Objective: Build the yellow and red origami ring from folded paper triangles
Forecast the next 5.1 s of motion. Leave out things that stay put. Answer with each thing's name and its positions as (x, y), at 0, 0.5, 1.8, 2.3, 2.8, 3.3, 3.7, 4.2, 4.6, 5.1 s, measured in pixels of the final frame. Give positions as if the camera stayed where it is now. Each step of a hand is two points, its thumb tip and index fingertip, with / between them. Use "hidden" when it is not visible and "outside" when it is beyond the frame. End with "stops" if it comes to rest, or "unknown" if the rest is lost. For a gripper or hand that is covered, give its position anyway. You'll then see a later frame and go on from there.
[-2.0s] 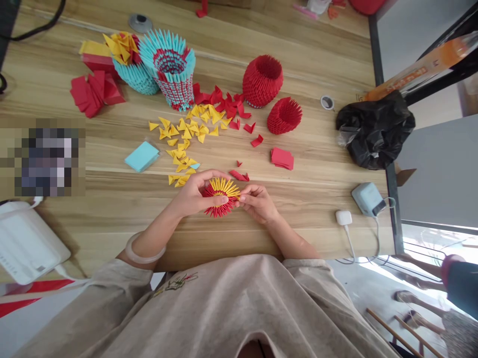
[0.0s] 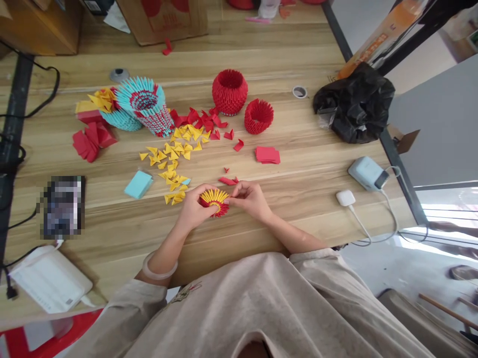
yellow folded paper triangle: hidden hidden hidden hidden hidden (206, 154) (217, 180) (215, 183) (216, 181) (218, 191)
yellow folded paper triangle: hidden hidden hidden hidden hidden (204, 160) (205, 166) (206, 174) stops
left hand: (216, 205)/(217, 192) (215, 204)/(221, 192) (205, 201)/(215, 183) (205, 202)/(212, 191) (204, 202)/(209, 191) (202, 200)/(210, 185) (208, 202)/(219, 187) (208, 200)/(217, 185) (208, 203)/(209, 184) (204, 200)/(209, 188)
right hand: (222, 201)/(235, 199) (224, 202)/(234, 199) (362, 190)/(366, 173) (368, 187)/(377, 159) (195, 147)/(196, 152) (206, 158)/(203, 152) (219, 183)/(218, 175) (218, 186)/(214, 187) (215, 187)/(218, 185) (221, 191)/(219, 187)

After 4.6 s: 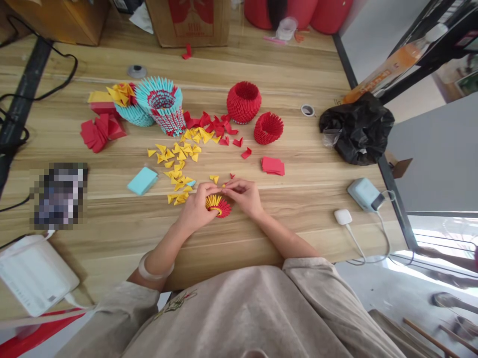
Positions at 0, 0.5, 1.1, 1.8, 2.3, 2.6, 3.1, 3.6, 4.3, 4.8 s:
yellow folded paper triangle: (223, 186) (225, 196) (231, 193) (230, 197) (228, 200) (226, 201) (225, 201) (225, 200) hidden hidden
right hand: (222, 192)/(225, 190) (229, 197)/(227, 192) (232, 199)/(231, 189) (233, 199)/(231, 194) (231, 201)/(230, 196) (231, 202)/(228, 198) (228, 204)/(226, 200) (224, 204)/(231, 202) stops

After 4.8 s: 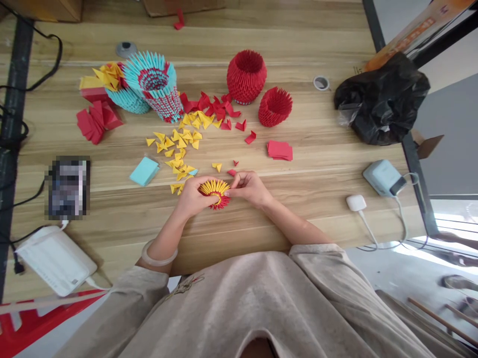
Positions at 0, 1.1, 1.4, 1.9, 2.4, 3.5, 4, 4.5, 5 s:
yellow and red origami ring: (215, 194) (219, 188) (219, 188) (223, 185) (225, 185) (227, 181) (226, 181) (222, 195) (221, 204)
left hand: (218, 197)/(222, 184) (221, 183)/(216, 182) (223, 183)/(217, 182) (219, 178)/(214, 181) (219, 184)/(212, 186) (224, 187)/(217, 182) (224, 187)/(218, 187) (222, 191)/(214, 180) (228, 206)/(229, 195)
right hand: (224, 194)/(234, 190) (221, 191)/(221, 179) (223, 191)/(221, 179) (224, 188)/(223, 188) (227, 186)/(225, 188) (226, 184)/(224, 187) (226, 184)/(226, 187) (228, 187)/(223, 175) (230, 167)/(228, 170)

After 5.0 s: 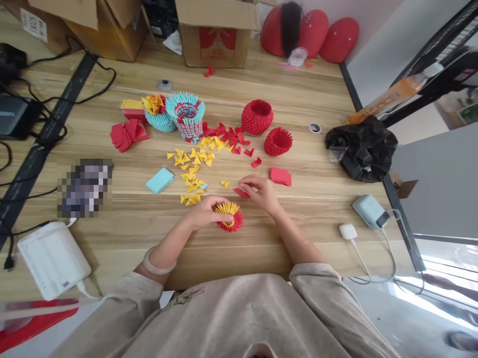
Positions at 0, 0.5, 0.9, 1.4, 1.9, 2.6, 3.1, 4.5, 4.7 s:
yellow folded paper triangle: (225, 184) (226, 181) (244, 196) (245, 199) (244, 203) (241, 218) (240, 214) (241, 200) (242, 203)
left hand: (236, 219)/(236, 210) (235, 226)/(237, 217) (233, 214)/(233, 203) (235, 220)/(242, 205) (235, 222)/(245, 207) (230, 232)/(241, 223) (228, 228)/(242, 219) (233, 223)/(236, 204) (232, 227)/(236, 208)
right hand: (240, 185)/(237, 187) (230, 182)/(224, 185) (244, 201)/(245, 195) (246, 203)/(249, 204) (244, 197)/(244, 202) (245, 220)/(243, 220) (240, 215)/(244, 214) (242, 205)/(244, 204) (242, 213)/(242, 197)

